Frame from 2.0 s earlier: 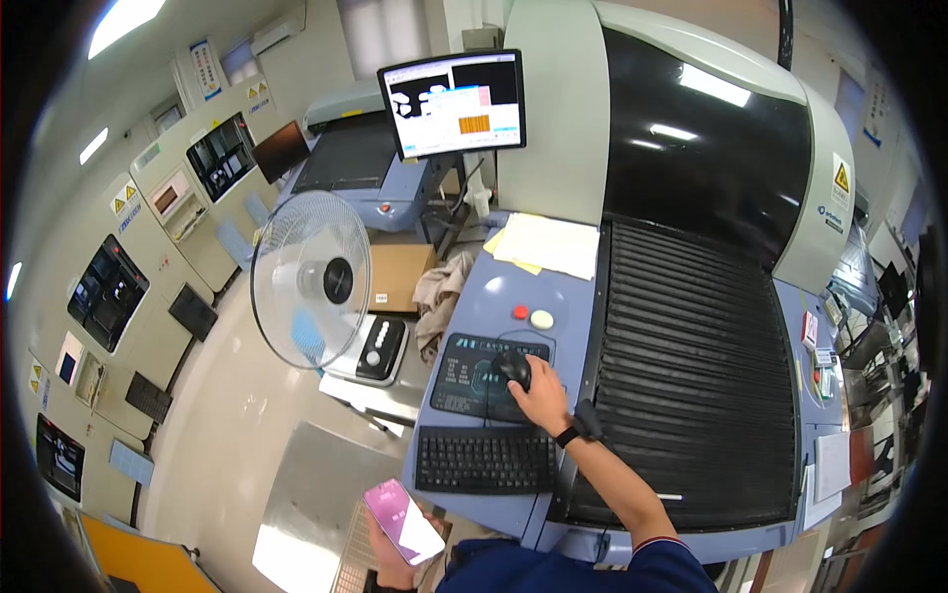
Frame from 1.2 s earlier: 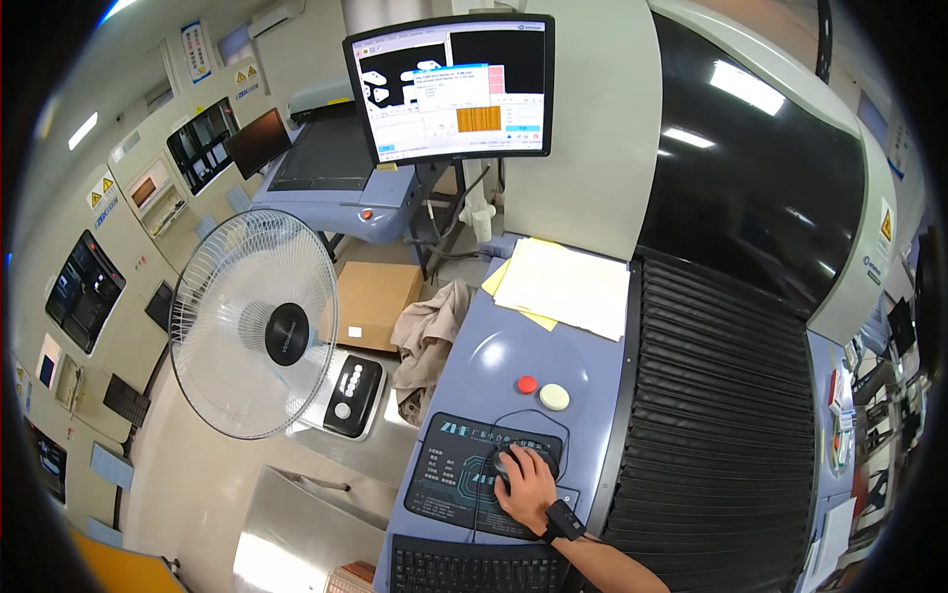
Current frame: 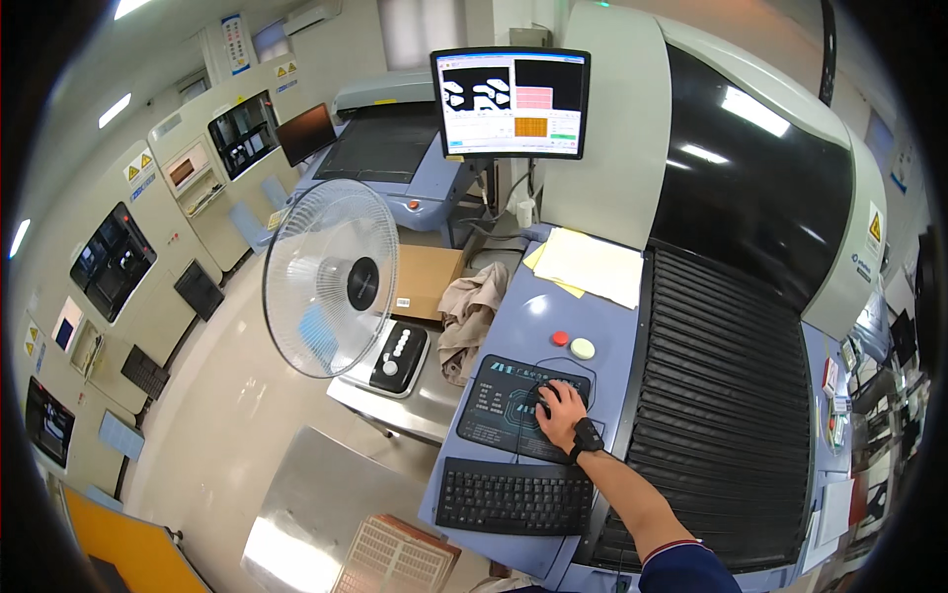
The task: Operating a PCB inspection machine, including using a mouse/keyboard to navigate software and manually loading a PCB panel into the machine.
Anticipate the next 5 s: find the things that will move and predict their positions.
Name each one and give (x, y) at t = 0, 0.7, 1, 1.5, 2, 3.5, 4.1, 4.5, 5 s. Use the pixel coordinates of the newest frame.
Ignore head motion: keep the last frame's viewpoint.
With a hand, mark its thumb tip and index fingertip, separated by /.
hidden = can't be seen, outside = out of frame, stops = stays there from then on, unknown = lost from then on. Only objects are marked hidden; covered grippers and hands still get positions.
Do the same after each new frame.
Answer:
left hand: outside/(478, 588) outside outside outside outside outside outside outside outside
right hand: (541, 406)/(543, 390) (550, 394)/(553, 377) (554, 393)/(557, 377) (543, 398)/(546, 380) (538, 399)/(541, 382) (541, 399)/(543, 382) (541, 401)/(543, 385) (548, 387)/(550, 370) (554, 383)/(555, 366)

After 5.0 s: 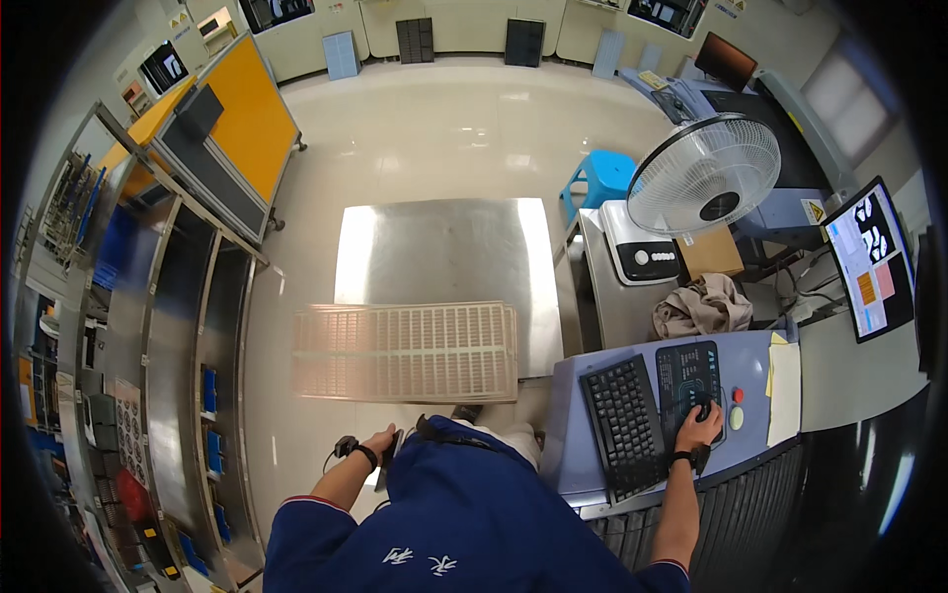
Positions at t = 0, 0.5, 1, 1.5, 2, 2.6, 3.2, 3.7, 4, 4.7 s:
stack of copper PCB panels: (404, 351) (404, 351) (404, 351) (407, 353) (411, 371) (414, 382) (416, 399) (404, 362) (412, 324) (410, 276)
left hand: (394, 420)/(403, 440) (415, 436)/(422, 443) (427, 458)/(422, 465) (377, 436)/(376, 444) (314, 382)/(297, 375) (304, 381)/(297, 379) (300, 420)/(314, 417) (292, 393)/(306, 387) (297, 349)/(312, 345) (298, 306)/(309, 310)
right hand: (701, 407)/(715, 401) (703, 407)/(716, 402) (729, 412)/(743, 411) (509, 391)/(519, 393) (532, 403)/(536, 408) (538, 409)/(534, 411) (546, 423)/(535, 419) (543, 378)/(528, 375) (540, 337)/(525, 337) (528, 287)/(513, 289)

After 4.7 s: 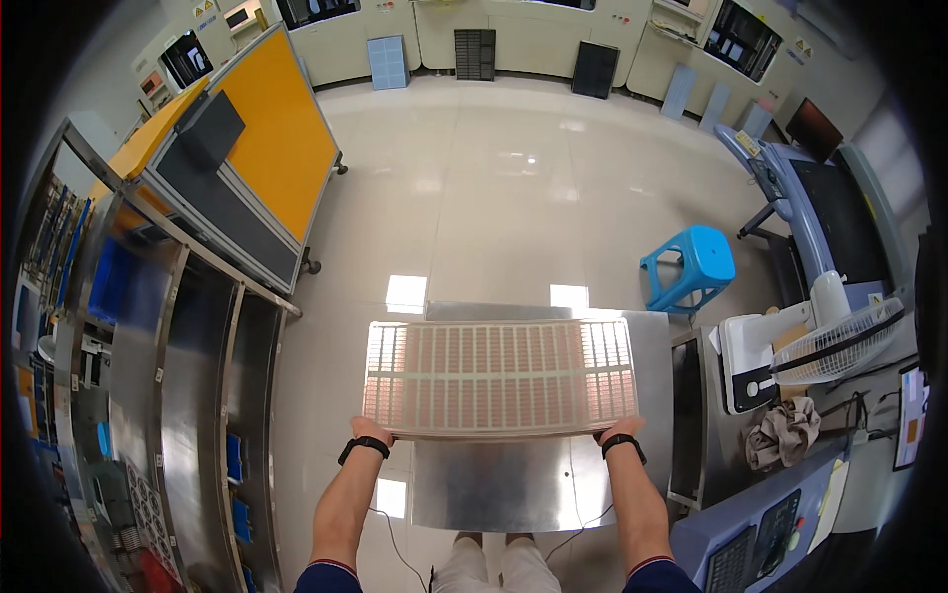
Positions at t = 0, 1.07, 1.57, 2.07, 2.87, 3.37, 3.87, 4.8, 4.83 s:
stack of copper PCB panels: (499, 377) (485, 357) (583, 389) stops
left hand: (363, 414)/(374, 412) (367, 387)/(375, 386) (483, 490)/(485, 475) (686, 541)/(699, 513) (698, 546)/(707, 523) (695, 545)/(707, 522) (700, 549)/(712, 526) stops
right hand: (643, 415)/(621, 409) (712, 538)/(725, 530) (785, 573)/(792, 575) (759, 529)/(775, 529) stops

